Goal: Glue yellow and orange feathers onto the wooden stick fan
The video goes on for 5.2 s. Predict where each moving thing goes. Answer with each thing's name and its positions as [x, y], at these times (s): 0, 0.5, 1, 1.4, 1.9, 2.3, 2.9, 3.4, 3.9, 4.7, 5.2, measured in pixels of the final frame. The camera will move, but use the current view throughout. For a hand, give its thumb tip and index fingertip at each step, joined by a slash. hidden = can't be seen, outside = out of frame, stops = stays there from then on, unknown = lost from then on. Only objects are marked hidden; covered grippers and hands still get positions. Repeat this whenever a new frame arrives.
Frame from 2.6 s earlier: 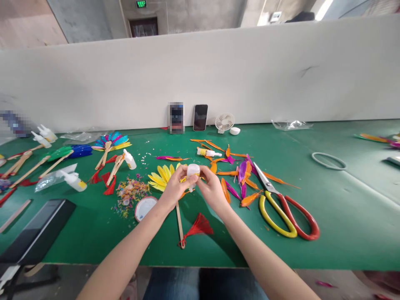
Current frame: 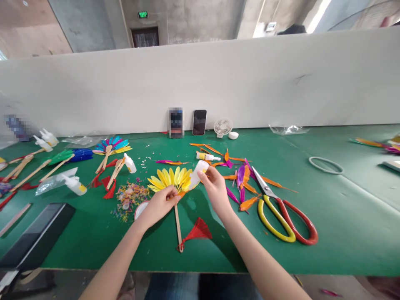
white glue bottle: [198, 173] [198, 173] [197, 174] [197, 173] [206, 168] [207, 167] [214, 167] [227, 159] [202, 159] [201, 163] [200, 165]
single orange feather: [181, 194] [183, 195] [181, 194] [181, 192] [180, 192] [179, 190] [172, 179] [147, 166] [163, 181] [159, 172] [158, 171]
left hand: [180, 196]/[176, 201] [180, 197]/[176, 201] [180, 195]/[175, 200] [180, 193]/[175, 199] [180, 192]/[175, 198] [179, 190]/[175, 197] [172, 180]/[167, 187] [146, 170]/[144, 176] [164, 184]/[163, 185] [158, 176]/[155, 182] [156, 173]/[154, 181]
right hand: [198, 170]/[198, 169] [197, 170]/[197, 169] [197, 170]/[195, 168] [198, 170]/[197, 168] [204, 167]/[204, 166] [208, 165]/[206, 164] [217, 163]/[221, 166] [238, 160]/[232, 162] [198, 164]/[203, 160] [194, 167]/[194, 162] [207, 161]/[201, 165]

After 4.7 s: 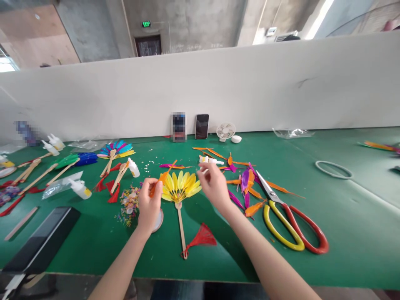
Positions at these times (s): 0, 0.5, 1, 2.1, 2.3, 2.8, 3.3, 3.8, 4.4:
yellow feather fan with wooden handle and red tassel: [178, 203] [178, 203] [178, 203] [165, 174] [157, 175] [160, 171] [157, 171] [157, 177] [162, 181]
single orange feather: [163, 177] [162, 175] [180, 191] [240, 165] [238, 164] [230, 164] [220, 166] [216, 169] [214, 164]
left hand: [162, 181]/[160, 187] [160, 177]/[158, 185] [176, 186]/[177, 194] [166, 184]/[164, 192] [164, 180]/[163, 185] [162, 179]/[166, 183] [158, 176]/[163, 181] [162, 177]/[168, 183] [166, 180]/[167, 186]
right hand: [198, 172]/[198, 166] [211, 166]/[205, 169] [185, 184]/[181, 183] [234, 163]/[219, 162] [231, 162]/[216, 161] [223, 164]/[219, 164] [212, 167]/[211, 166] [209, 164]/[213, 170] [205, 165]/[204, 167]

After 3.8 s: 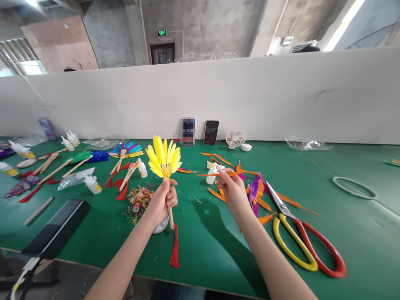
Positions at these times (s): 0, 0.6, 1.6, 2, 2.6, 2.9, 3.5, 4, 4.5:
yellow feather fan with wooden handle and red tassel: [166, 178] [171, 182] [173, 186] [172, 186] [170, 190] stops
single orange feather: [225, 174] [224, 169] [190, 156] [188, 156] [183, 159] [181, 162] [186, 164] stops
left hand: [172, 178]/[176, 184] [175, 181]/[175, 187] [178, 185]/[178, 186] [180, 185]/[177, 188] [178, 184]/[178, 195] [178, 185]/[178, 197] [178, 185]/[176, 196] stops
right hand: [219, 169]/[223, 175] [215, 169]/[214, 171] [187, 158]/[194, 166] [186, 160]/[192, 166] [181, 162]/[182, 151] [183, 158]/[179, 151] [190, 157]/[189, 156] [189, 160]/[192, 159] [191, 160]/[193, 155]

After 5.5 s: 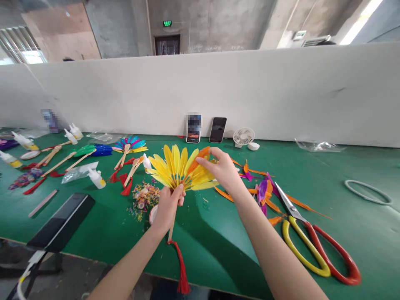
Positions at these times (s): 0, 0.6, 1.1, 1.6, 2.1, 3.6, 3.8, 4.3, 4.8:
single orange feather: [198, 159] [185, 156] [191, 159] stops
left hand: [184, 183]/[183, 193] [177, 179]/[176, 190] [181, 183]/[181, 191] [182, 185]/[180, 193] stops
right hand: [197, 157]/[200, 158] [228, 161]/[230, 164] [182, 197]/[177, 181] stops

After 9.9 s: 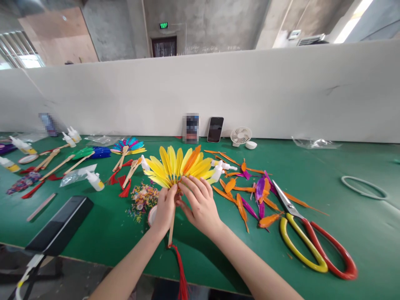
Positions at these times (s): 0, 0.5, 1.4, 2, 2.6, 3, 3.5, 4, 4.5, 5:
yellow feather fan with wooden handle and red tassel: [174, 187] [174, 188] [194, 192] [194, 201] stops
single orange feather: [191, 160] [189, 159] [195, 166] [196, 177] stops
bunch of orange feathers: [265, 189] [265, 189] [265, 189] [265, 189] [265, 189] [265, 189] [259, 189] [266, 174] [239, 178] [245, 176]
broad orange feather: hidden hidden hidden hidden hidden hidden hidden hidden [223, 179] [204, 182]
purple feather: [259, 189] [259, 189] [259, 189] [259, 189] [269, 185] [271, 188] [264, 218] [264, 218] hidden hidden
left hand: [177, 185]/[177, 193] [176, 183]/[175, 191] [193, 204]/[191, 199] [198, 221]/[204, 218] [213, 213]/[218, 214] [222, 212]/[227, 218] [226, 214]/[231, 222] [224, 206]/[228, 212] [227, 187]/[226, 189] [210, 177]/[206, 183]
right hand: [180, 198]/[176, 184] [183, 198]/[181, 185] [199, 214]/[205, 223] [232, 200]/[232, 209] [264, 189]/[262, 176] [262, 183]/[260, 178] [256, 192]/[255, 193] [259, 177]/[259, 178] [227, 185]/[228, 187] [229, 181]/[228, 184]

